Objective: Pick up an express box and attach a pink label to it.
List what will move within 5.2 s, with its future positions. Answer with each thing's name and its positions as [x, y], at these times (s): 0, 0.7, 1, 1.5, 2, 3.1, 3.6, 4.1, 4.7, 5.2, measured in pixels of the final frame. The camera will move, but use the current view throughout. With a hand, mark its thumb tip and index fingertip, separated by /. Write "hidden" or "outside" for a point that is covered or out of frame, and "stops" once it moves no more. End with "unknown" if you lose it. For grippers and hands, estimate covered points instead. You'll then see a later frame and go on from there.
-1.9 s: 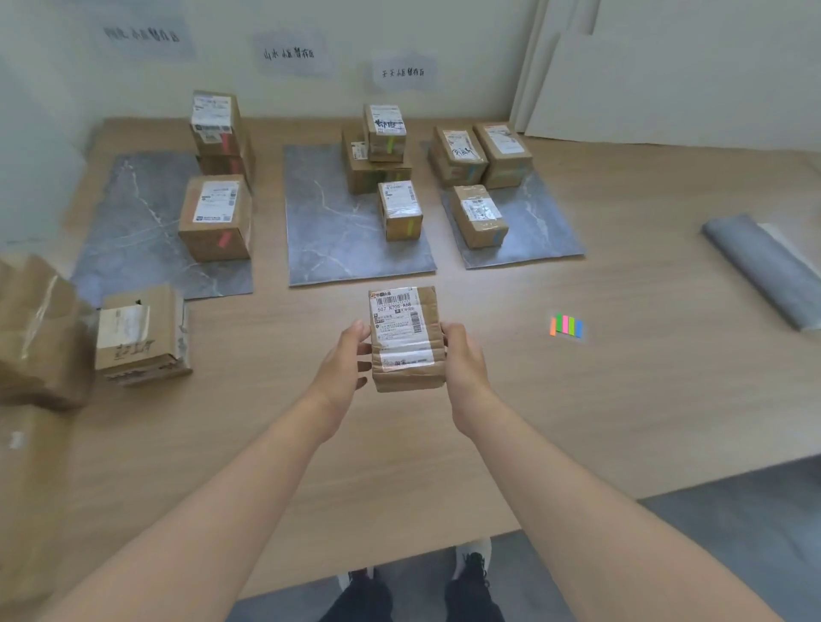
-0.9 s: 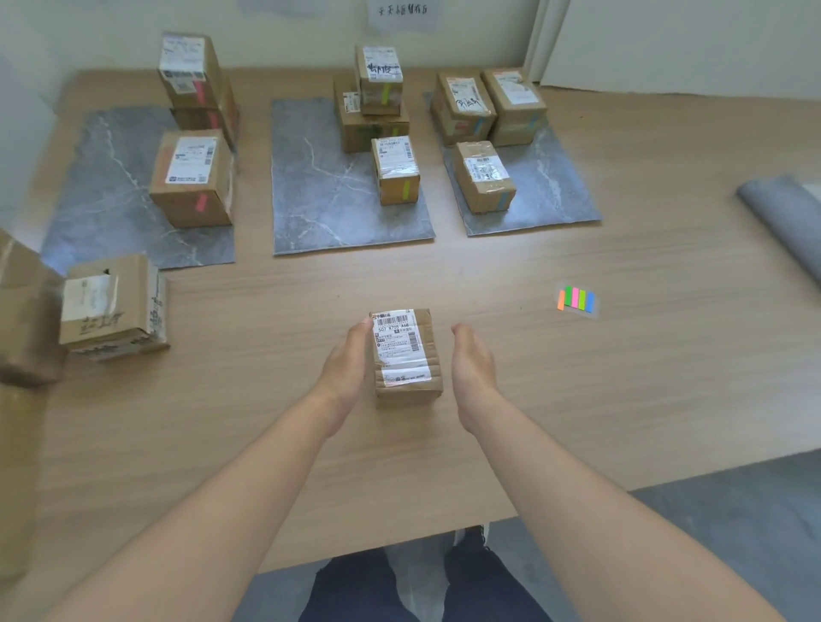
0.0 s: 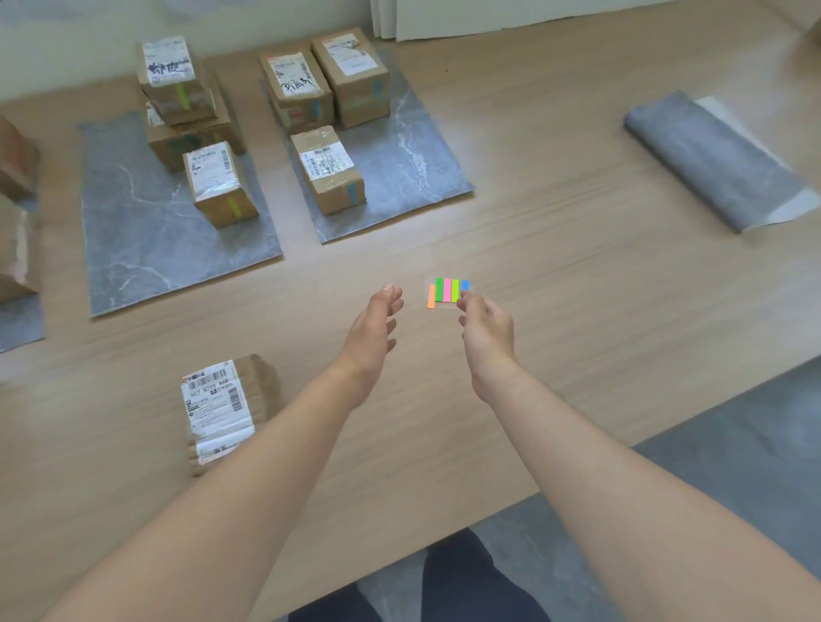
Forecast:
ridged cardboard box with white shipping label: [228, 410] [228, 410] [228, 410] [228, 410] [228, 410] [228, 410] [228, 410] [228, 410] [228, 410] [208, 427]
pink sticky label: [448, 290] [448, 290] [447, 288] [447, 290] [454, 275] [288, 359] [211, 467] [253, 476] [260, 460] [220, 488]
left hand: [392, 284]/[402, 288] [431, 277]/[443, 283] [442, 277]/[456, 285] [438, 309]/[440, 301] [447, 311]/[447, 297] [288, 362]/[287, 360] [214, 464]/[213, 472] [252, 474]/[255, 481] [171, 497]/[189, 492] [132, 475]/[166, 465]
right hand: [470, 300]/[461, 314] [447, 303]/[447, 293] [440, 301]/[447, 289] [445, 286]/[451, 288] [463, 265]/[461, 270] [302, 368]/[301, 362] [289, 449]/[239, 415] [256, 466]/[263, 460] [270, 461]/[263, 453] [228, 448]/[212, 436]

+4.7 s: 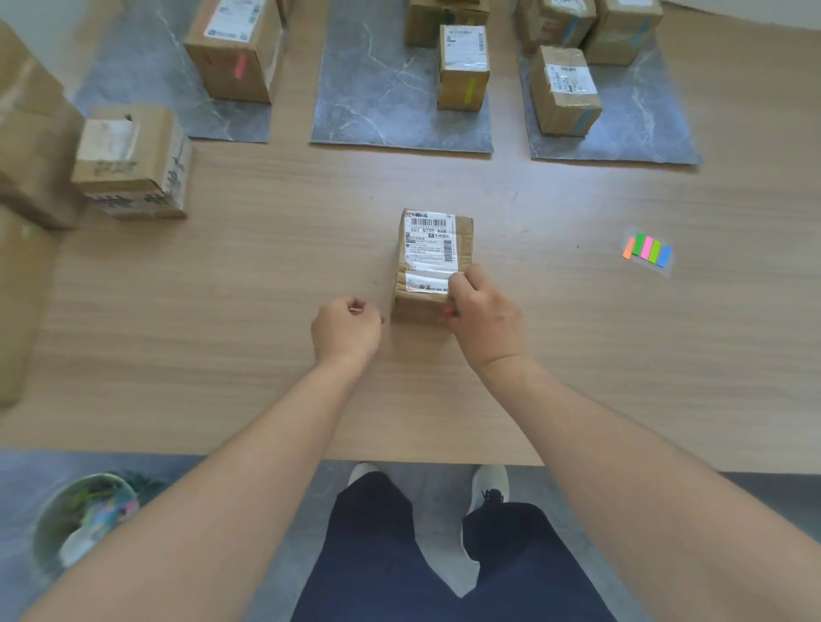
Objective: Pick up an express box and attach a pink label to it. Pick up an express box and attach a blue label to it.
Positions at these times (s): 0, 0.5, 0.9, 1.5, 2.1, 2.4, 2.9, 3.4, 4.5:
ridged cardboard box with white shipping label: [432, 263] [430, 258] [409, 136] outside outside outside outside outside outside
pink sticky label: [448, 314] [445, 306] [436, 197] outside outside outside [219, 6] stops
left hand: [374, 305]/[381, 312] [383, 258]/[418, 261] [314, 92]/[374, 106] outside outside outside outside outside outside
right hand: [453, 320]/[459, 307] [468, 274]/[456, 258] [464, 132]/[446, 106] outside outside outside outside outside outside

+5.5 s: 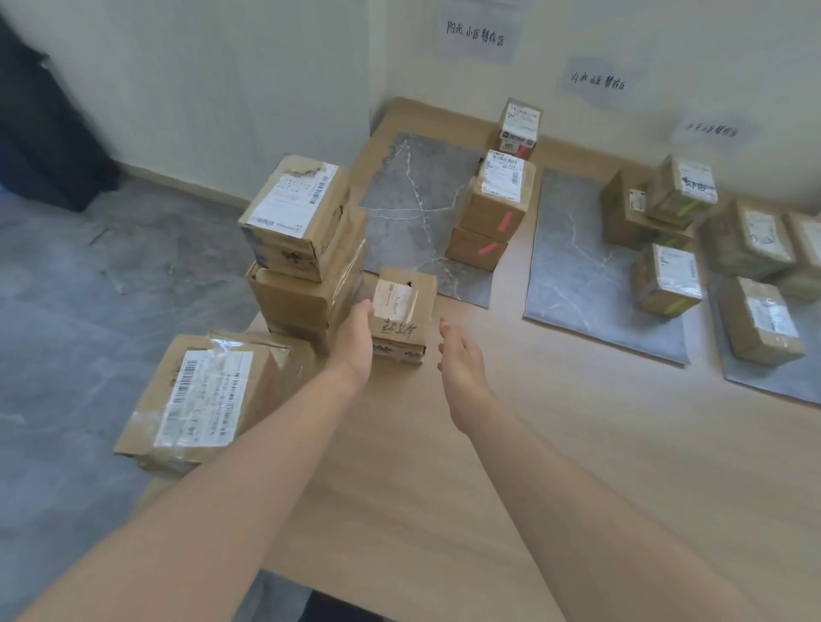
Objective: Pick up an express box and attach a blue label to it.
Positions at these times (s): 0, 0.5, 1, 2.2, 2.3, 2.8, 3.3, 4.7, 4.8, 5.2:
cardboard box with black handwriting: [402, 314] [397, 317] [467, 303] [649, 497] [642, 496] [634, 487] stops
left hand: [367, 305]/[391, 314] [367, 304]/[389, 318] [439, 291]/[471, 311] [640, 505]/[684, 536] [634, 507]/[673, 536] [654, 477]/[668, 489] outside/[811, 494] outside outside outside
right hand: [445, 329]/[432, 316] [424, 341]/[407, 355] [504, 342]/[484, 344] [706, 572]/[691, 558] [704, 572]/[687, 551] [747, 557]/[734, 531] outside outside outside outside

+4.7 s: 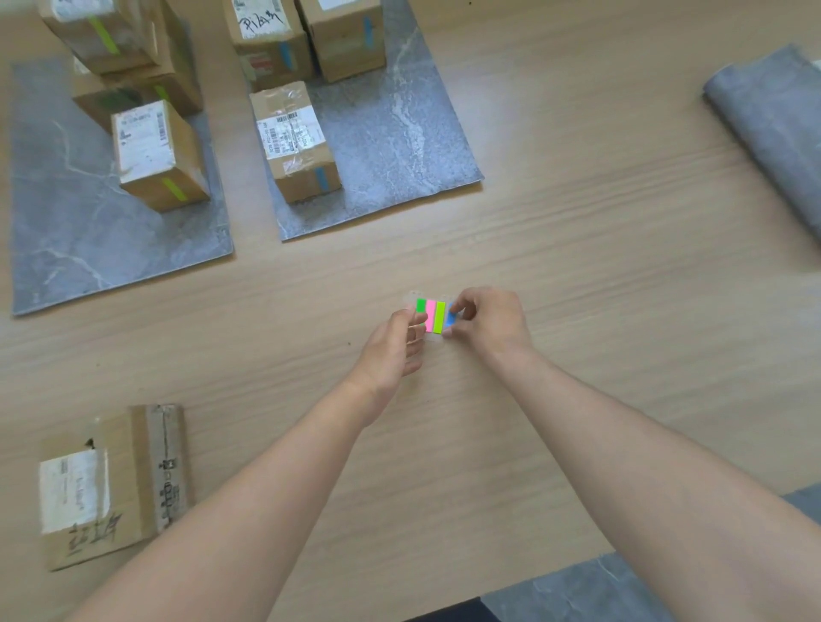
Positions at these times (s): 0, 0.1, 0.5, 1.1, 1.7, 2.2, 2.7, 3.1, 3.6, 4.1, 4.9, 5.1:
cardboard box with black handwriting: [113, 482] [113, 482] [113, 482] [113, 482] [113, 482] [113, 482] [113, 482] [113, 482] [113, 482] [113, 482] [24, 513] outside
blue sticky label: [450, 319] [450, 319] [450, 320] [450, 321] [498, 276] [392, 315] [200, 488] outside [111, 596] [112, 565] outside outside
left hand: [410, 312]/[432, 317] [416, 313]/[433, 318] [432, 369]/[440, 336] [447, 368]/[445, 334] [451, 367]/[450, 322] [371, 313]/[385, 329] [214, 478]/[209, 484] [79, 601]/[70, 612] [118, 578]/[118, 579] [111, 566]/[118, 561] outside outside
right hand: [444, 335]/[451, 315] [447, 328]/[452, 313] [452, 324]/[457, 323] [459, 322]/[448, 315] [509, 279]/[507, 270] [398, 333]/[415, 291] [231, 513]/[221, 485] [145, 588]/[106, 578] [136, 573]/[105, 523] [143, 544]/[132, 524] [22, 561]/[8, 534] outside

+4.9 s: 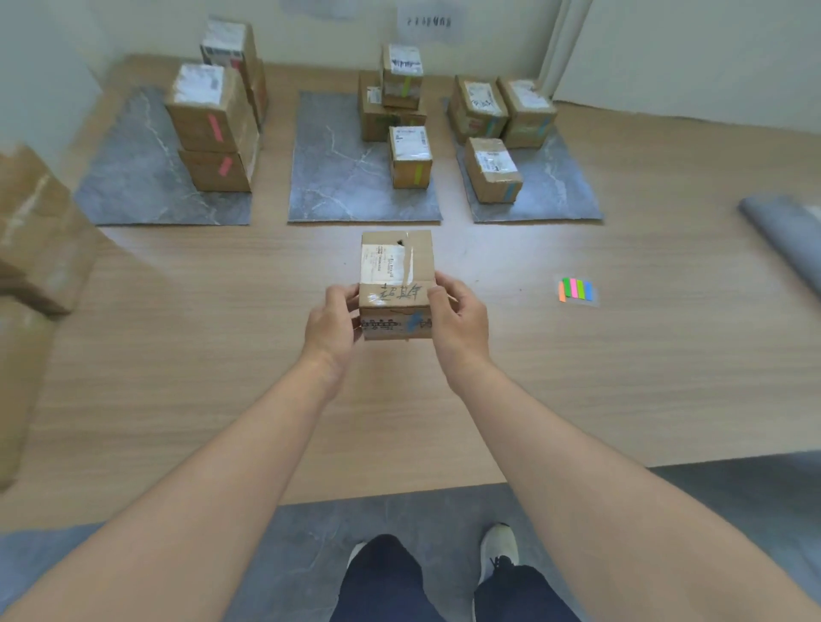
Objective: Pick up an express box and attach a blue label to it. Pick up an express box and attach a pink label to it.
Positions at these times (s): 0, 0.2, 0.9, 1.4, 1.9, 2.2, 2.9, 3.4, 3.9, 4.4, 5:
cardboard box with black handwriting: [396, 285] [418, 240] [559, 141] [602, 135] [581, 141] [561, 158] [539, 166] stops
blue sticky label: [414, 322] [443, 280] [627, 171] hidden hidden hidden hidden hidden [568, 182] stops
left hand: [343, 291]/[376, 286] [360, 235]/[398, 238] [537, 96]/[563, 126] [615, 115]/[634, 126] [605, 120]/[603, 135] [576, 137]/[577, 146] [554, 139]/[540, 149] [587, 86]/[574, 98] outside/[560, 16] outside [77, 45]/[115, 74]
right hand: [431, 289]/[422, 276] [466, 244]/[455, 223] [641, 129]/[634, 98] [680, 119]/[664, 110] [638, 130]/[630, 114] [620, 132]/[599, 139] [598, 146]/[590, 147] [648, 95]/[625, 93] outside/[589, 11] outside [261, 50]/[222, 62]

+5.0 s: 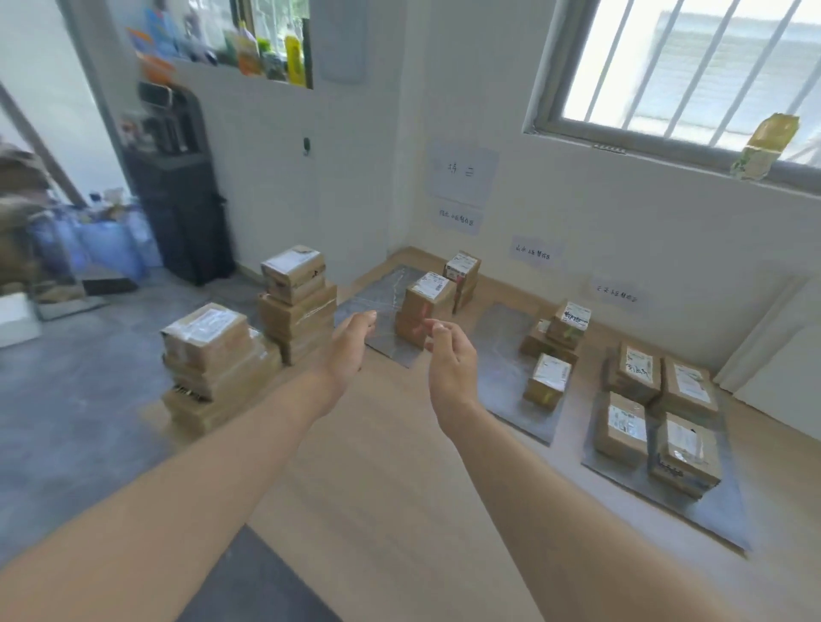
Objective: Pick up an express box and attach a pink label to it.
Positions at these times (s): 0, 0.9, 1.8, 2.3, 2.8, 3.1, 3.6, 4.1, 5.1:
cardboard box with shiny clear tape: [205, 336] [205, 336] [204, 288] [236, 257] [346, 306] [423, 360] [479, 430] [457, 498] [470, 520]
left hand: [371, 312]/[379, 316] [151, 289]/[168, 291] [134, 258]/[163, 271] [170, 232]/[195, 243] [293, 276]/[314, 297] [379, 331]/[393, 352] [441, 400]/[459, 416] [434, 472]/[440, 486] [517, 469]/[529, 479]
right hand: [436, 328]/[418, 326] [228, 317]/[216, 318] [204, 282]/[197, 287] [243, 254]/[226, 254] [356, 313]/[336, 310] [440, 365]/[436, 356] [506, 453]/[492, 440] [479, 521]/[472, 511] [576, 559]/[574, 546]

